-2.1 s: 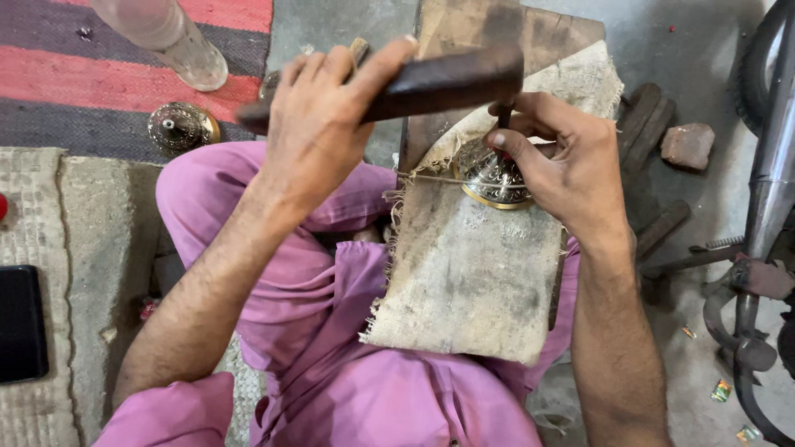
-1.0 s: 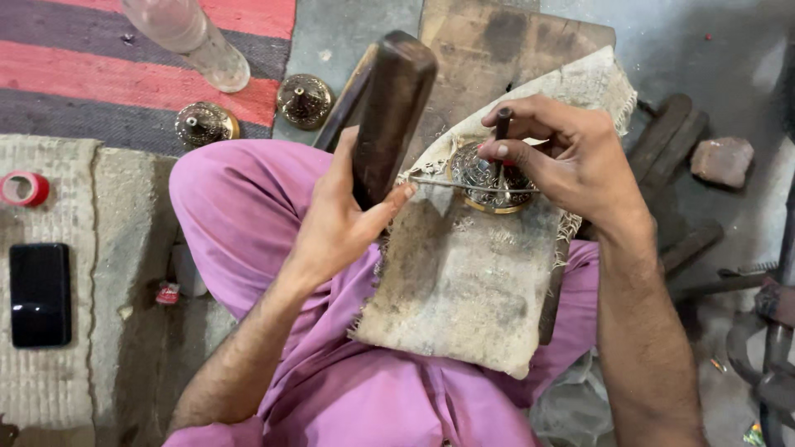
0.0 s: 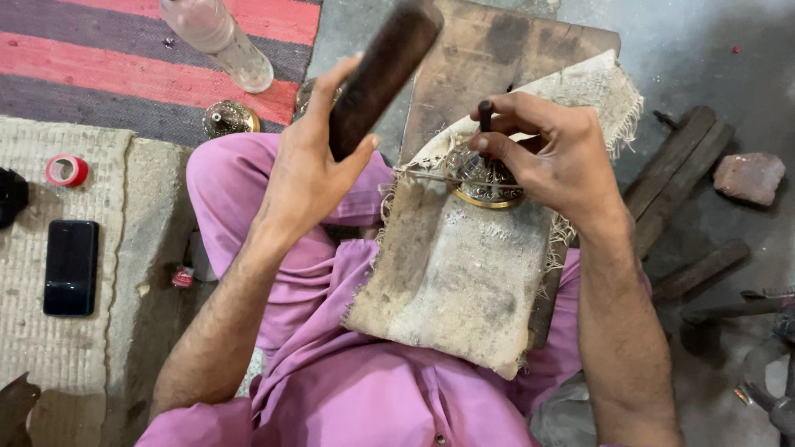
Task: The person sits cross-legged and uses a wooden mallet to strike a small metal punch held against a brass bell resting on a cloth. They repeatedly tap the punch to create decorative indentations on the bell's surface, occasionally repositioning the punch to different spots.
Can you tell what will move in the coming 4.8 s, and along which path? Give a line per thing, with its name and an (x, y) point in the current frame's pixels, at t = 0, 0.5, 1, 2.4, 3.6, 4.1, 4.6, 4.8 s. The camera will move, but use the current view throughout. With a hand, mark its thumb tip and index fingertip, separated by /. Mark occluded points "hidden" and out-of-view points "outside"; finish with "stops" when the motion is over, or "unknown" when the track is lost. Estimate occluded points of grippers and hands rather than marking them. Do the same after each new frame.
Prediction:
dark wooden mallet: (360, 109) (366, 109) (377, 112) (354, 107) (375, 81) (401, 115) (391, 104) (387, 104)
left hand: (373, 140)/(352, 59) (366, 133)/(369, 57) (360, 133)/(383, 60) (408, 161)/(372, 107) (383, 135)/(362, 48) (379, 130)/(397, 46) (363, 123)/(394, 51) (364, 119)/(397, 55)
right hand: (485, 138)/(480, 108) (482, 135)/(480, 100) (486, 134)/(478, 98) (500, 144)/(490, 120) stops

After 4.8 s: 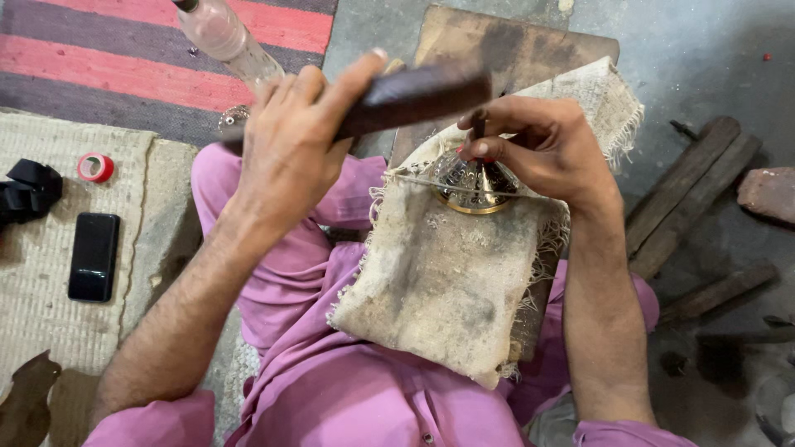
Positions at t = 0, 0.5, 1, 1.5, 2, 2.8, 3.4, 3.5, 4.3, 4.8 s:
dark wooden mallet: (366, 109) (359, 90) (343, 149) (326, 227) (326, 227) (338, 131) (338, 106) (338, 104) (341, 96) (352, 106)
small metal punch: (478, 139) (479, 141) (551, 117) (599, 143) (551, 142) (469, 139) stops
left hand: (346, 124)/(372, 61) (354, 126)/(372, 58) (336, 186)/(342, 122) (496, 225)/(464, 127) (454, 214)/(495, 127) (352, 179)/(336, 123) (334, 138)/(340, 64) (341, 135)/(331, 57) (347, 128)/(356, 63) (353, 124)/(357, 61)
right hand: (477, 148)/(470, 131) (477, 150)/(468, 126) (539, 116)/(538, 105) (599, 146)/(604, 137) (535, 155)/(536, 140) (464, 144)/(464, 120) (465, 138)/(464, 113) (468, 139)/(468, 114) (465, 140)/(466, 111) (472, 139)/(469, 114)

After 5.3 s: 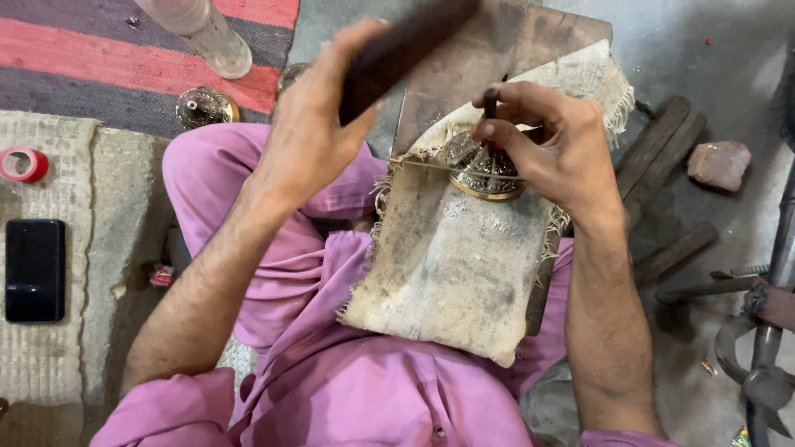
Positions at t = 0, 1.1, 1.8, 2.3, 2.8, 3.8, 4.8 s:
dark wooden mallet: (370, 75) (365, 70) (396, 91) (398, 91) (396, 86) (372, 85) (386, 96)
small metal punch: (489, 119) (494, 132) (498, 124) (500, 123) (500, 125) (515, 119) (512, 118)
left hand: (366, 104)/(383, 36) (362, 115)/(380, 48) (364, 116)/(399, 51) (369, 109)/(402, 48) (374, 105)/(410, 50) (389, 137)/(368, 53) (364, 121)/(390, 54)
right hand: (491, 123)/(487, 99) (494, 141)/(487, 117) (490, 130)/(493, 109) (492, 131)/(494, 109) (495, 130)/(492, 110) (508, 130)/(504, 109) (507, 130)/(502, 110)

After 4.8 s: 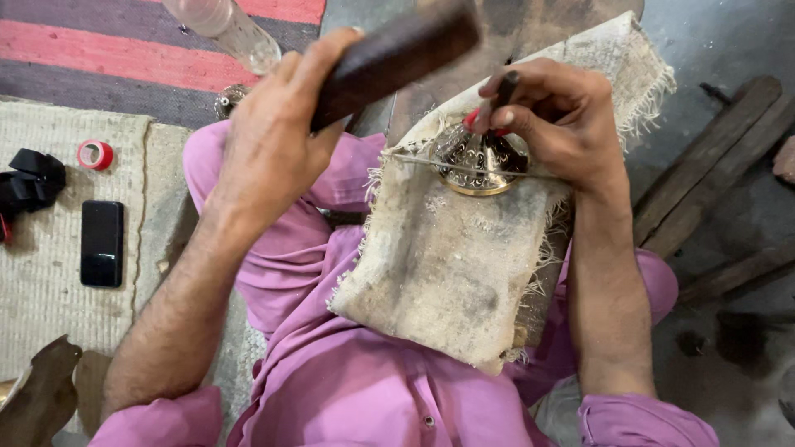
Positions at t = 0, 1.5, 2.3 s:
dark wooden mallet: (350, 84) (363, 76) (346, 33)
left hand: (340, 111)/(350, 40) (348, 82)/(374, 4) (338, 69)/outside

